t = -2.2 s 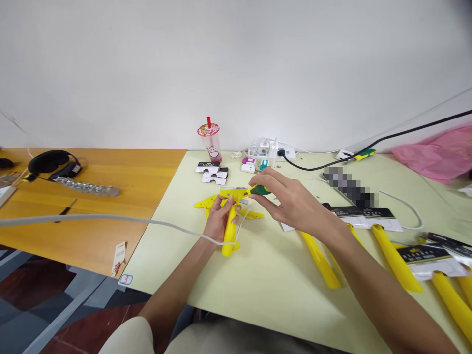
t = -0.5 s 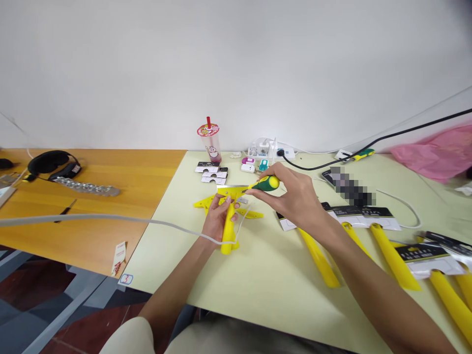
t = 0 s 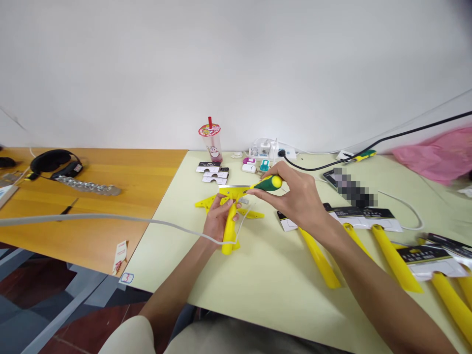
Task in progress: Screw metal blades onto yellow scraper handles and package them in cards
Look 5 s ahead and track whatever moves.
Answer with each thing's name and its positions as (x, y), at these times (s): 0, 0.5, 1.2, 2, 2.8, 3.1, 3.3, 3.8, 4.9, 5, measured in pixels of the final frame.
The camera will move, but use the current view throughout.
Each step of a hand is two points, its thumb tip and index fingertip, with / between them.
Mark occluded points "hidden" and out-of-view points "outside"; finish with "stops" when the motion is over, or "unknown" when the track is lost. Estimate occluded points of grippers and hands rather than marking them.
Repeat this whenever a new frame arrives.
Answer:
green and yellow screwdriver: (264, 185) (266, 184) (267, 191) hidden (288, 175) (276, 181) (276, 184) (285, 178) (331, 162) (343, 160)
yellow scraper with blade: (231, 219) (231, 219) (232, 216) (237, 170) (267, 147) (262, 159) (259, 157) (266, 147) (309, 149) (321, 143)
black and white packaging card: (208, 166) (208, 166) (208, 166) hidden hidden hidden hidden hidden (225, 136) (232, 139)
left hand: (235, 201)/(227, 197) (235, 201)/(226, 197) (236, 200)/(227, 196) (242, 154)/(227, 137) (253, 153)/(263, 148) (270, 162)/(263, 161) (260, 157)/(254, 155) (226, 162)/(224, 159) (214, 153)/(217, 157) (221, 157)/(225, 161)

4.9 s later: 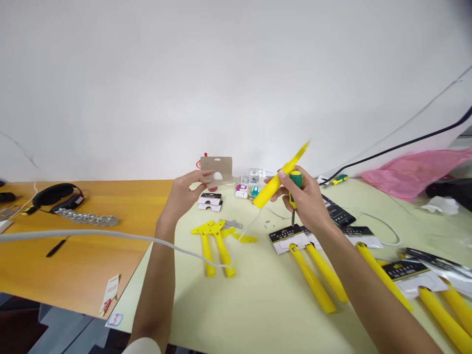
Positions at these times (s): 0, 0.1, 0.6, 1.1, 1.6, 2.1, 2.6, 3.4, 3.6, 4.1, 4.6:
green and yellow screwdriver: (295, 189) (302, 187) (309, 185) (293, 188) (294, 189) (294, 188) (296, 188) (299, 189) (301, 188) (294, 189) (267, 203)
yellow scraper with blade: (279, 179) (285, 175) (293, 174) (282, 178) (269, 187) (267, 182) (253, 174) (253, 190) (254, 194) (249, 204) (240, 202)
black and white packaging card: (217, 170) (223, 172) (257, 186) (263, 187) (260, 181) (256, 176) (258, 172) (256, 171) (260, 169) (254, 173) (242, 171)
left hand: (209, 183)/(211, 187) (214, 186)/(217, 190) (242, 198)/(247, 203) (250, 201)/(254, 202) (255, 196)/(247, 184) (261, 196)/(262, 191) (254, 191)/(252, 182) (257, 198)/(254, 184) (259, 202)/(256, 182) (253, 186)/(255, 190) (238, 178)/(244, 189)
right hand: (279, 173)/(281, 178) (283, 171)/(283, 176) (278, 176)/(290, 178) (266, 185)/(273, 184) (267, 184)/(274, 191) (271, 177)/(273, 187) unknown

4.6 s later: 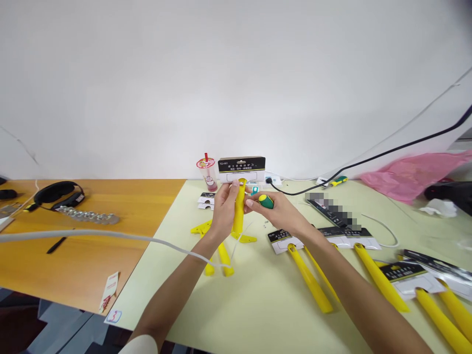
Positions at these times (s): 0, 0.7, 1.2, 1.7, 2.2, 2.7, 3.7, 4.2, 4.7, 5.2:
green and yellow screwdriver: (266, 203) (254, 218) (263, 207) (259, 211) (270, 205) (307, 264) (339, 321) (355, 338) (332, 330) (323, 316)
yellow scraper with blade: (240, 202) (236, 205) (251, 196) (247, 199) (261, 218) (303, 286) (312, 287) (328, 295) (313, 286) (313, 291)
black and white packaging card: (242, 170) (221, 175) (244, 174) (236, 172) (243, 181) (277, 241) (302, 256) (301, 257) (294, 255) (288, 251)
left hand: (239, 177)/(244, 189) (235, 186)/(244, 194) (249, 197)/(251, 184) (242, 181)/(243, 179) (243, 186)/(247, 187) (275, 251)/(267, 241) (300, 259)/(285, 245) (290, 245)/(298, 246) (285, 240)/(290, 250) (214, 223)/(213, 218)
right hand: (244, 202)/(248, 207) (235, 226)/(248, 225) (250, 210)/(256, 207) (244, 214)/(254, 210) (247, 201)/(246, 194) (285, 257)/(289, 270) (319, 310)/(326, 313) (337, 313)/(340, 305) (321, 309)/(324, 299) (296, 314)/(307, 299)

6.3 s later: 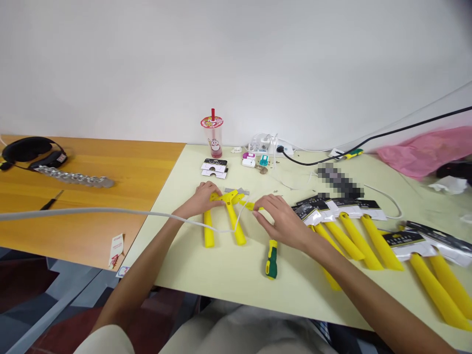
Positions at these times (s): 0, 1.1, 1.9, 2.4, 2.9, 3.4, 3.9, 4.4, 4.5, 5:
yellow scraper handle: (235, 217) (286, 170) (302, 166) (302, 167) (298, 176) (293, 183) (294, 186) (295, 185) (295, 185) (327, 168)
metal blade: (240, 191) (240, 191) (240, 191) (238, 190) (259, 145) (275, 134) (283, 151) (283, 153) (283, 154) (337, 125)
left hand: (227, 203)/(221, 198) (273, 147)/(263, 147) (246, 182)/(243, 178) (232, 194)/(230, 190) (255, 155)/(246, 156) (268, 146)/(259, 148) (273, 158)/(268, 160) (275, 160)/(271, 161) (275, 160)/(271, 161) (267, 158)/(260, 166)
right hand: (257, 213)/(255, 214) (284, 169)/(270, 171) (285, 164)/(296, 161) (280, 162)/(296, 160) (280, 153)/(283, 166) (271, 163)/(269, 167) (272, 165)/(269, 170) (275, 158)/(269, 169) (275, 157)/(269, 168) (341, 123)/(317, 146)

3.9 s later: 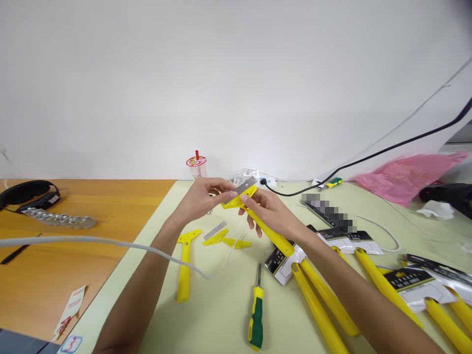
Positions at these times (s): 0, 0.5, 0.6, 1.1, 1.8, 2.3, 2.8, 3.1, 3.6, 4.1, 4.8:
yellow scraper handle: (262, 219) (262, 219) (261, 219) (283, 202) (289, 204) (276, 210) (263, 222) (262, 224) (262, 227) (260, 227) (261, 223)
metal blade: (245, 186) (246, 188) (245, 188) (277, 164) (276, 165) (260, 175) (242, 189) (239, 194) hidden hidden hidden
yellow clamp plate: (237, 243) (237, 243) (237, 243) (237, 243) (235, 236) (216, 183) (219, 172) (229, 177) (245, 190) stops
left hand: (239, 193)/(238, 194) (241, 194)/(241, 195) (241, 195)/(241, 195) (238, 192)/(235, 200) (230, 242)/(228, 235) (218, 178)/(215, 179) (224, 171)/(226, 166) (228, 177)/(230, 171) (244, 188)/(246, 185) (248, 188)/(246, 182) (247, 190)/(251, 183)
right hand: (238, 199)/(241, 204) (239, 192)/(240, 203) (239, 192)/(240, 202) (284, 161)/(277, 180) (283, 161)/(270, 178) (261, 172)/(260, 189) (244, 187)/(246, 201) (240, 191)/(242, 204) (241, 194)/(240, 205) (238, 200)/(242, 202) (245, 187)/(244, 200)

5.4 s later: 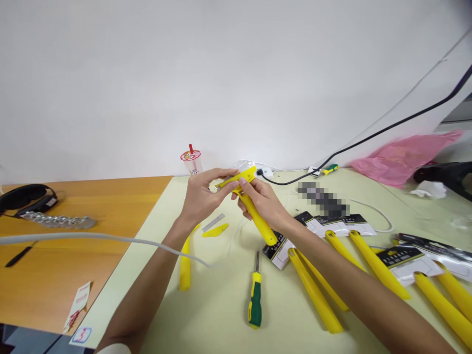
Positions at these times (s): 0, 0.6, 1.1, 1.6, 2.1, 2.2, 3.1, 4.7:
yellow scraper handle: (254, 209) (254, 211) (254, 211) (254, 211) (253, 210) (253, 210) (255, 208) (302, 181)
metal blade: hidden (241, 169) (241, 172) (240, 173) (240, 172) (240, 172) (241, 172) (299, 128)
yellow clamp plate: (239, 178) (241, 179) (240, 181) (239, 182) (239, 182) (239, 182) (239, 180) (296, 140)
left hand: (239, 181)/(239, 172) (235, 178)/(237, 171) (233, 179)/(237, 173) (233, 179)/(238, 172) (234, 179)/(238, 175) (234, 179)/(238, 176) (231, 176)/(231, 175) (262, 220)/(254, 218)
right hand: (239, 177)/(236, 191) (238, 179)/(236, 191) (233, 185)/(236, 195) (230, 188)/(236, 194) (230, 187)/(235, 191) (230, 187)/(235, 191) (234, 183)/(236, 189) (298, 141)/(287, 150)

